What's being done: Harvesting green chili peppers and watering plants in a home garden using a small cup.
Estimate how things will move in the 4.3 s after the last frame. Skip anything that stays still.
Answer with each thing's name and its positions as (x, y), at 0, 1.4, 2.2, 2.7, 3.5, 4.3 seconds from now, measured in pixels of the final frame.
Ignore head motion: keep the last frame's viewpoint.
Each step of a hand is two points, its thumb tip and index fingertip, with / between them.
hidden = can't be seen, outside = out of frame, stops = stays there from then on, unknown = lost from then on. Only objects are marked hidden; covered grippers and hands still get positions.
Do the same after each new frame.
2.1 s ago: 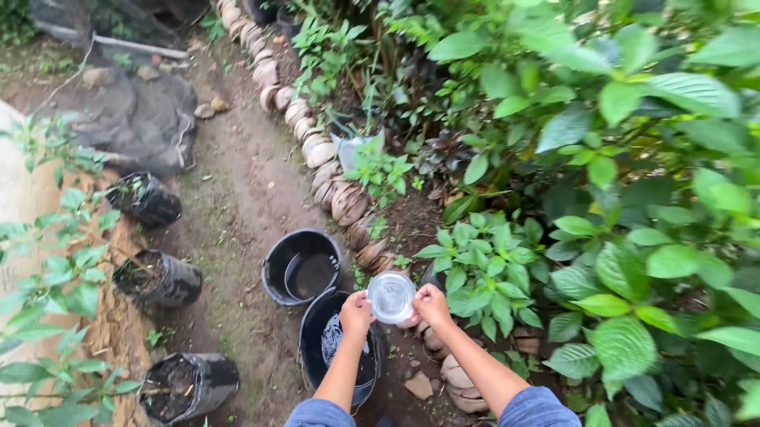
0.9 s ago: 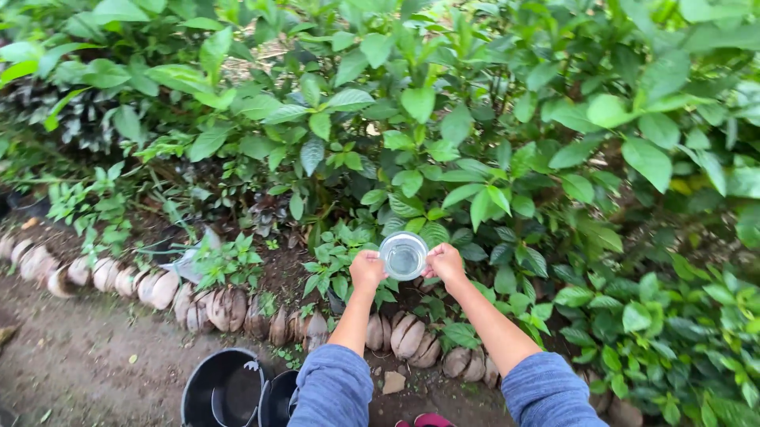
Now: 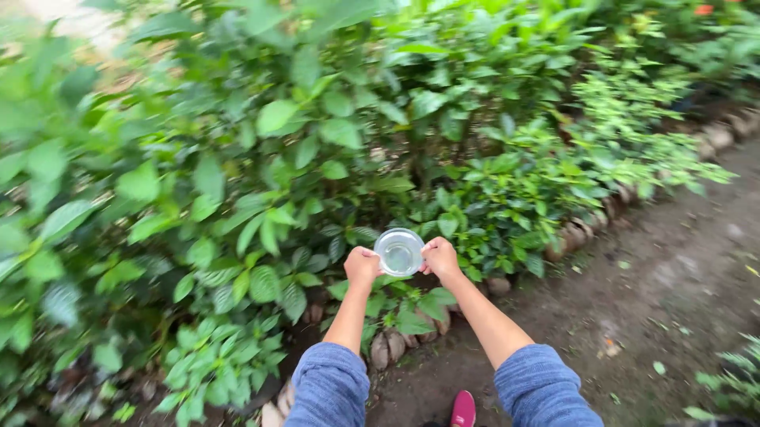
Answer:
clear plastic cup: (399, 253) (659, 261) (707, 233) (743, 209) outside outside
left hand: (376, 255)/(374, 256) (633, 247)/(629, 247) (690, 216)/(684, 215) (721, 197)/(716, 195) outside outside
right hand: (424, 250)/(424, 248) (691, 278)/(687, 276) (732, 251)/(731, 250) outside outside outside

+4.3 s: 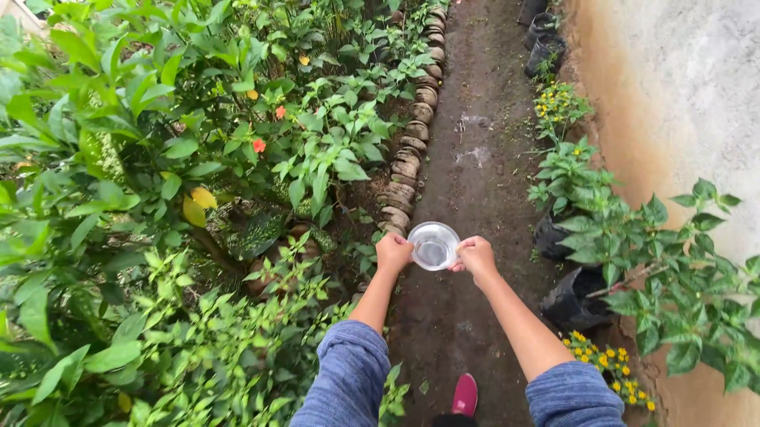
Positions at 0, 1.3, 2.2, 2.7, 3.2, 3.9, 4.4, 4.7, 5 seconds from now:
clear plastic cup: (433, 247) (422, 163) (389, 178) (387, 191) (372, 232) (368, 262) (366, 270) stops
left hand: (408, 244)/(403, 246) (402, 162)/(399, 164) (367, 197)/(366, 195) (368, 224)/(358, 211) (333, 255)/(342, 238) (322, 255)/(316, 248) (320, 257)/(318, 231) stops
right hand: (459, 246)/(459, 245) (443, 165)/(443, 162) (407, 176)/(407, 174) (402, 188)/(402, 186) (387, 228)/(388, 227) (381, 258)/(383, 255) stops

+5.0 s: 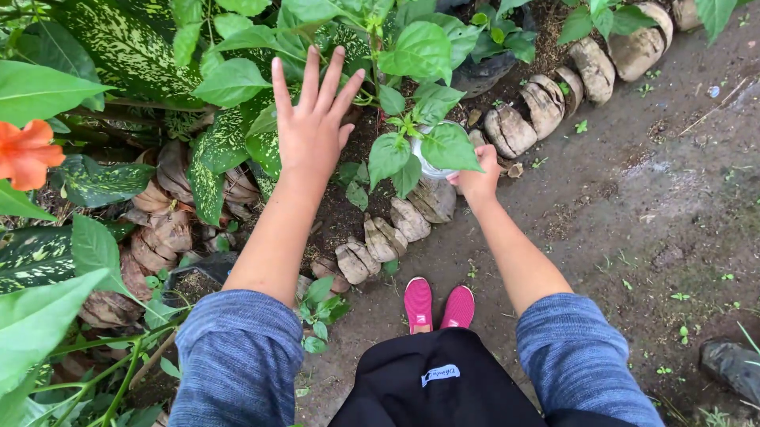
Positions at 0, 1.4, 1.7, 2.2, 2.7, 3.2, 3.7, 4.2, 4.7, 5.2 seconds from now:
clear plastic cup: (437, 154) (427, 133) (418, 135) (423, 121) (435, 101) (441, 101) (421, 107) (437, 83) (412, 92) (411, 53)
left hand: (351, 129)/(362, 65) (363, 144)/(337, 58) (336, 91)/(319, 53) (369, 84)/(308, 63) (368, 83)/(312, 63) (364, 82)/(310, 68) (366, 76)/(313, 60) (362, 78)/(312, 57) (358, 82)/(309, 66) (339, 83)/(293, 55)
right hand: (465, 154)/(472, 152) (455, 127)/(462, 125) (439, 133)/(443, 130) (441, 126)/(451, 121) (453, 108)/(462, 105) (459, 108)/(468, 106) (435, 111)/(446, 109) (450, 96)/(461, 88) (428, 107)/(437, 94) (428, 81)/(433, 69)

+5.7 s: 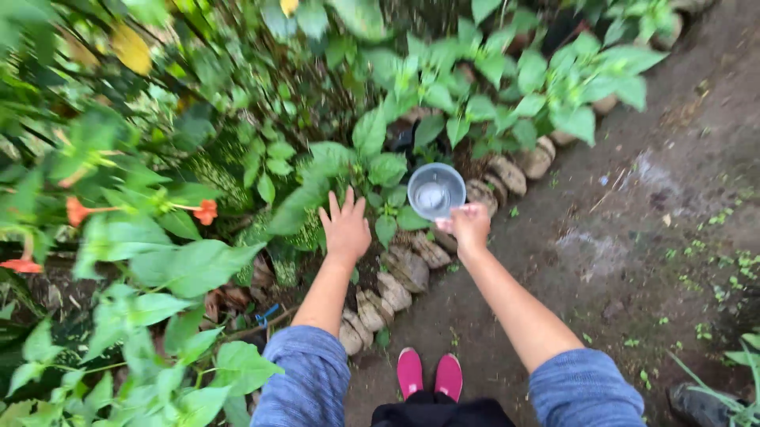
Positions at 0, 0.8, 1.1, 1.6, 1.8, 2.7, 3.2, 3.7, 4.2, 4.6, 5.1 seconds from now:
clear plastic cup: (436, 192) (312, 147) (184, 213) (106, 391) outside outside outside outside outside outside outside
left hand: (365, 222)/(361, 198) (257, 151)/(269, 141) (144, 238)/(147, 226) (98, 422)/(101, 414) outside outside outside outside outside outside outside
right hand: (454, 207)/(462, 205) (348, 126)/(352, 127) (207, 183)/(212, 180) (100, 364)/(107, 360) (90, 402)/(99, 397) outside outside outside outside outside outside

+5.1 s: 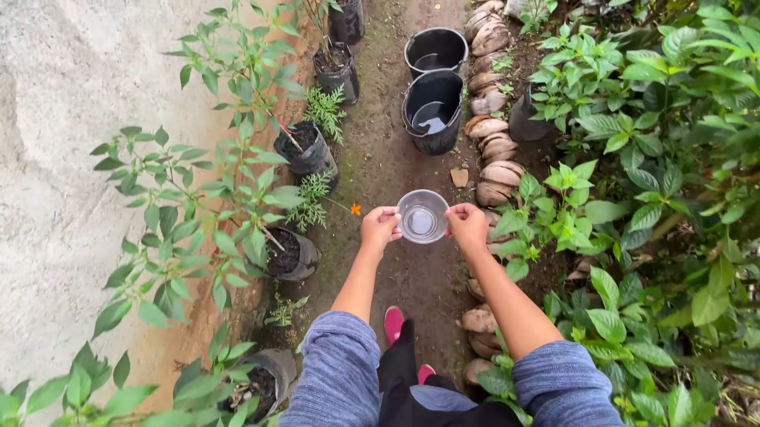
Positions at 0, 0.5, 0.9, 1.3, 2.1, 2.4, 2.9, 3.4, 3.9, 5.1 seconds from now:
clear plastic cup: (423, 217) (414, 161) (408, 124) (400, 102) (403, 61) (398, 75) (409, 69) (397, 96) (386, 77) (460, 21)
left hand: (399, 217)/(398, 211) (392, 160)/(392, 156) (387, 123)/(388, 119) (380, 102)/(383, 100) (377, 83)/(375, 81) (380, 92)/(377, 88) (387, 89)/(383, 81) (387, 89)/(381, 83) (382, 81)/(377, 76) (445, 16)/(447, 14)
right hand: (447, 212)/(447, 214) (435, 155)/(436, 158) (429, 116)/(430, 119) (421, 93)/(421, 96) (416, 65)/(419, 67) (405, 79)/(410, 79) (411, 79)/(415, 74) (406, 101)/(410, 96) (390, 94)/(395, 94) (472, 29)/(476, 31)

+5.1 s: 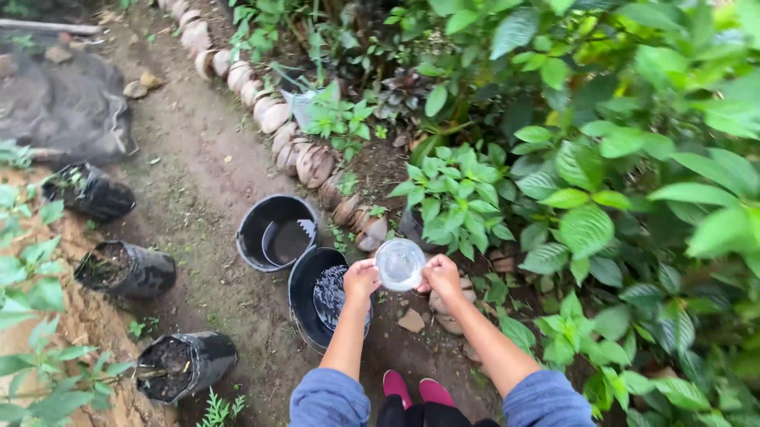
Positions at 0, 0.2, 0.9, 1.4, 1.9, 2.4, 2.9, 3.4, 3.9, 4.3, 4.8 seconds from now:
clear plastic cup: (399, 264) (428, 258) (560, 265) (702, 332) outside outside outside outside outside outside outside
left hand: (377, 268)/(376, 261) (407, 260)/(403, 253) (532, 253)/(530, 246) (662, 305)/(662, 298) outside outside outside outside outside outside outside
right hand: (422, 268)/(427, 266) (452, 264)/(456, 262) (588, 283)/(593, 285) (741, 363)/(745, 369) outside outside outside outside outside outside outside

